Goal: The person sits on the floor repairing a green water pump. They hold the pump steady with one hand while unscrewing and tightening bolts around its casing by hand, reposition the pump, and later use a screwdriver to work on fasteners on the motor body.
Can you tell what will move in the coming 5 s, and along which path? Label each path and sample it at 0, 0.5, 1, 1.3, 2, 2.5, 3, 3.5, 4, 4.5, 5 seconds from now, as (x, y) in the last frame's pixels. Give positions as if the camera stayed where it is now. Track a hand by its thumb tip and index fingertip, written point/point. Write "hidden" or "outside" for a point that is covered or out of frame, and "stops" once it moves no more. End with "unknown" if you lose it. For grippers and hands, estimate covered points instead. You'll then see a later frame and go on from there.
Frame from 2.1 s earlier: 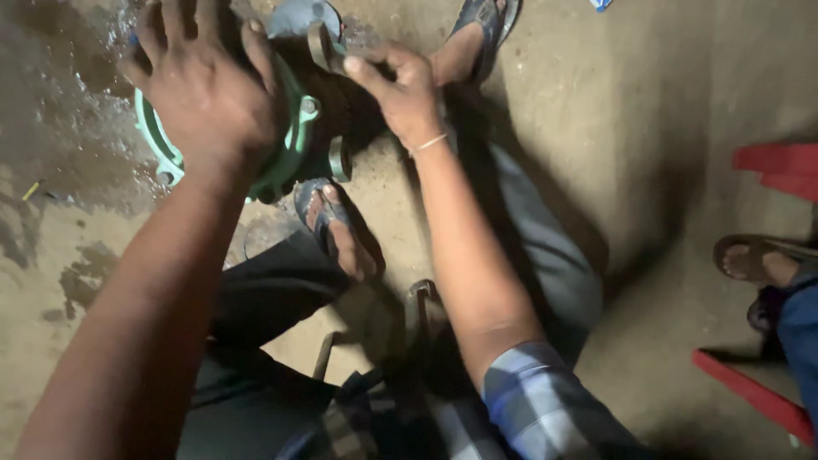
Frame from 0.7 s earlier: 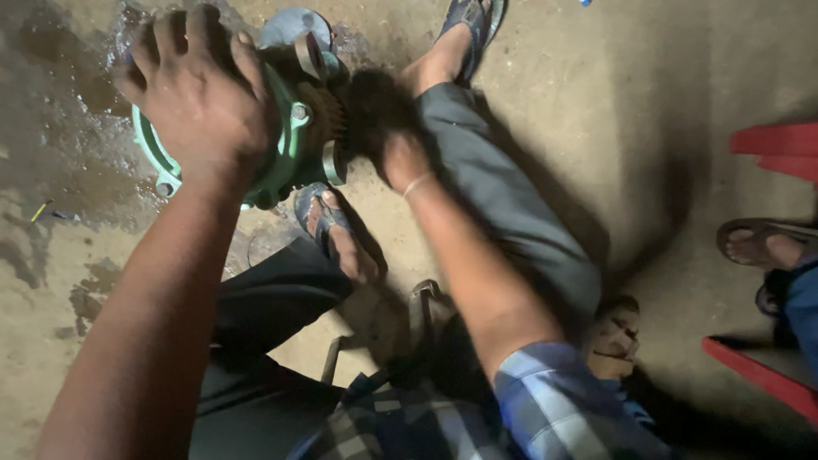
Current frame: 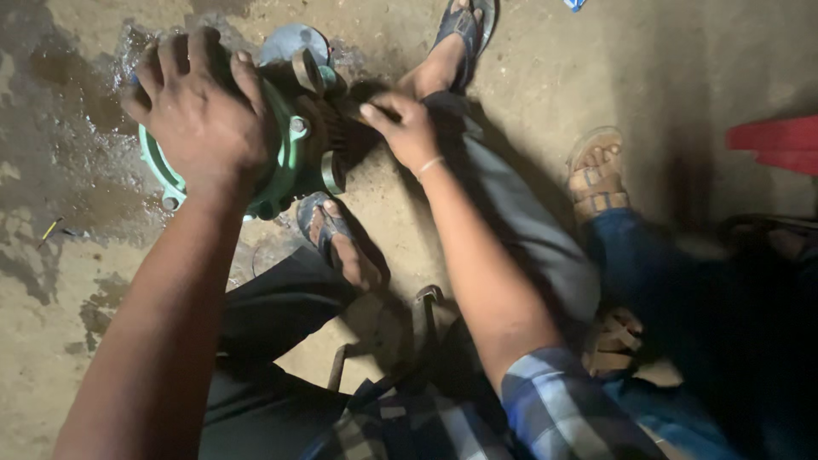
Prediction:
right hand: (363, 111)/(370, 103) (343, 82)/(351, 81) (344, 80)/(348, 74) (336, 87)/(342, 86) (353, 96)/(353, 96) (340, 106)/(343, 73) (338, 108)/(338, 73) (328, 98)/(331, 75) (345, 84)/(351, 54) (332, 79)/(333, 61) (325, 75)/(326, 44)

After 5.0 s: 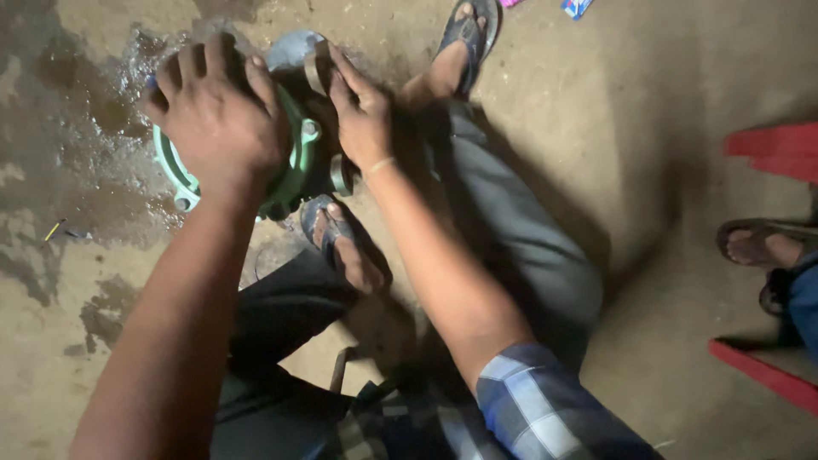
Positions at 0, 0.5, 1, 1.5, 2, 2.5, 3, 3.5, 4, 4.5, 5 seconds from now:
yellow-handled scraper tool: hidden hidden hidden hidden hidden hidden hidden (358, 103) (364, 106) (369, 109) (373, 112)
right hand: (333, 79)/(333, 48) (359, 81)/(366, 58) (339, 92)/(341, 72) (334, 98)/(342, 72) (342, 73)/(351, 61) (343, 86)/(342, 72) (338, 83)/(344, 69) (360, 74)/(366, 43) (341, 71)/(341, 52) (339, 79)/(340, 49) (361, 92)/(368, 66)

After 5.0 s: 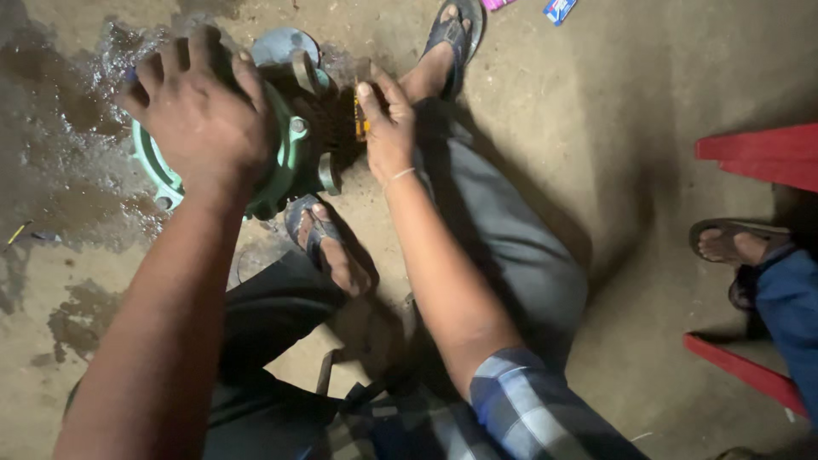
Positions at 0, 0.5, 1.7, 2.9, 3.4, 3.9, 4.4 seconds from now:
yellow-handled scraper tool: (360, 112) hidden (370, 108) hidden hidden (328, 94) (320, 119)
left hand: (243, 71)/(206, 36) (240, 70)/(203, 25) (242, 61)/(206, 27) (232, 63)/(184, 0) stops
right hand: (348, 92)/(354, 67) (335, 98)/(334, 71) (365, 89)/(367, 72) (332, 79)/(331, 70) (336, 86)/(338, 81) (328, 79)/(326, 74) (329, 82)/(326, 69)

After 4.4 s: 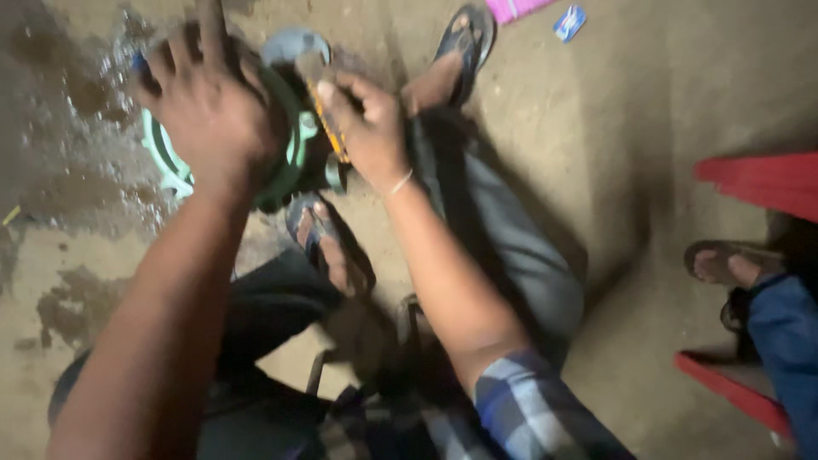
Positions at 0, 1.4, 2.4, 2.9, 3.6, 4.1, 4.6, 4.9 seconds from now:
yellow-handled scraper tool: (327, 118) (332, 83) (333, 84) (336, 76) (350, 105) (337, 92) (339, 99) (340, 103)
left hand: (243, 61)/outside (243, 66)/outside (253, 69)/outside (252, 69)/outside (250, 67)/(216, 4) (251, 62)/outside stops
right hand: (338, 82)/(337, 69) (336, 85)/(336, 68) (342, 80)/(340, 64) (338, 75)/(333, 61) (353, 76)/(348, 60) (342, 85)/(343, 69) (349, 88)/(352, 75) (347, 85)/(348, 69)

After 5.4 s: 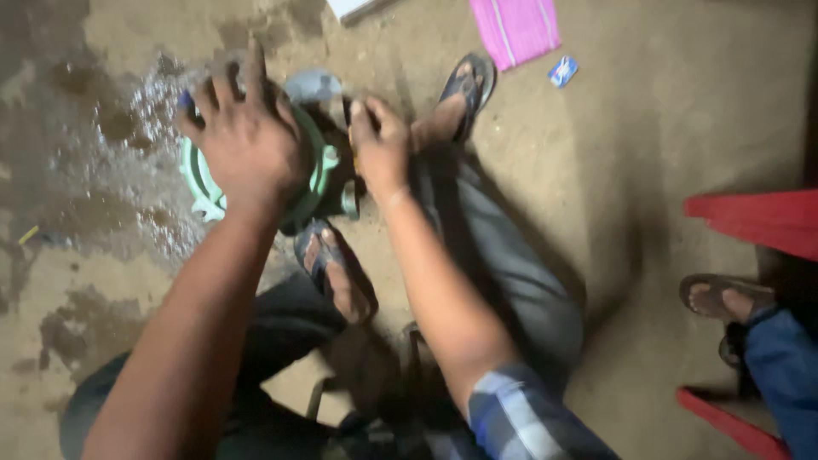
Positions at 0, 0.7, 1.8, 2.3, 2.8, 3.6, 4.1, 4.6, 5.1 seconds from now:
yellow-handled scraper tool: (353, 138) (367, 140) (353, 120) (350, 121) (348, 122) (359, 147) (355, 141) (365, 146) (357, 145)
right hand: (353, 111)/(352, 99) (367, 116)/(370, 104) (356, 106)/(357, 96) (363, 114)/(364, 102) (358, 117)/(359, 103) (360, 113)/(362, 103) (355, 107)/(353, 95) (363, 115)/(366, 103) (355, 116)/(356, 98)

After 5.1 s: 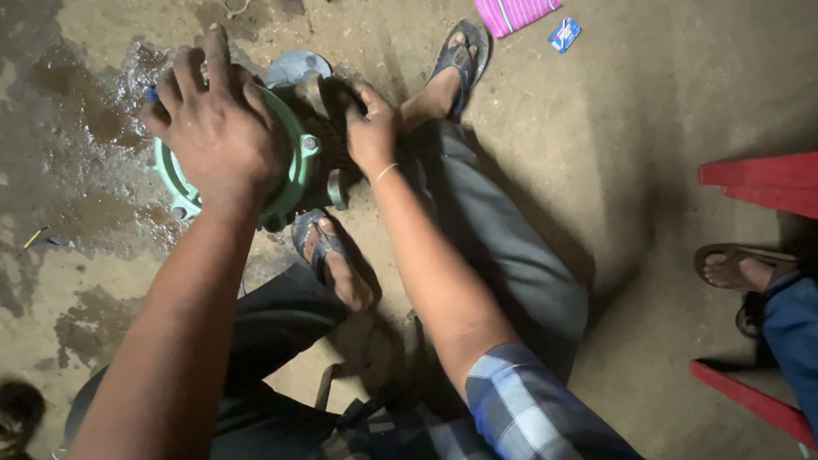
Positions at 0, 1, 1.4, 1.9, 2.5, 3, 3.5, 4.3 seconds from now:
green water pump: (266, 152) (266, 148) (264, 150) (263, 150) (260, 150) (263, 154) (263, 152) (276, 233)
yellow-handled scraper tool: (346, 129) (326, 129) (333, 131) (342, 133) (351, 135) hidden hidden hidden
left hand: (249, 89)/(212, 32) (257, 87)/(214, 24) (251, 88)/(211, 25) (247, 89)/(211, 26) (242, 87)/(204, 24) (244, 96)/(209, 33) (245, 86)/(208, 27) (195, 146)/(270, 76)
right hand: (344, 98)/(344, 79) (319, 90)/(317, 78) (344, 101)/(348, 85) (337, 112)/(342, 95) (355, 126)/(353, 111) (341, 110)/(344, 104) (333, 103)/(341, 97) (425, 220)/(420, 218)

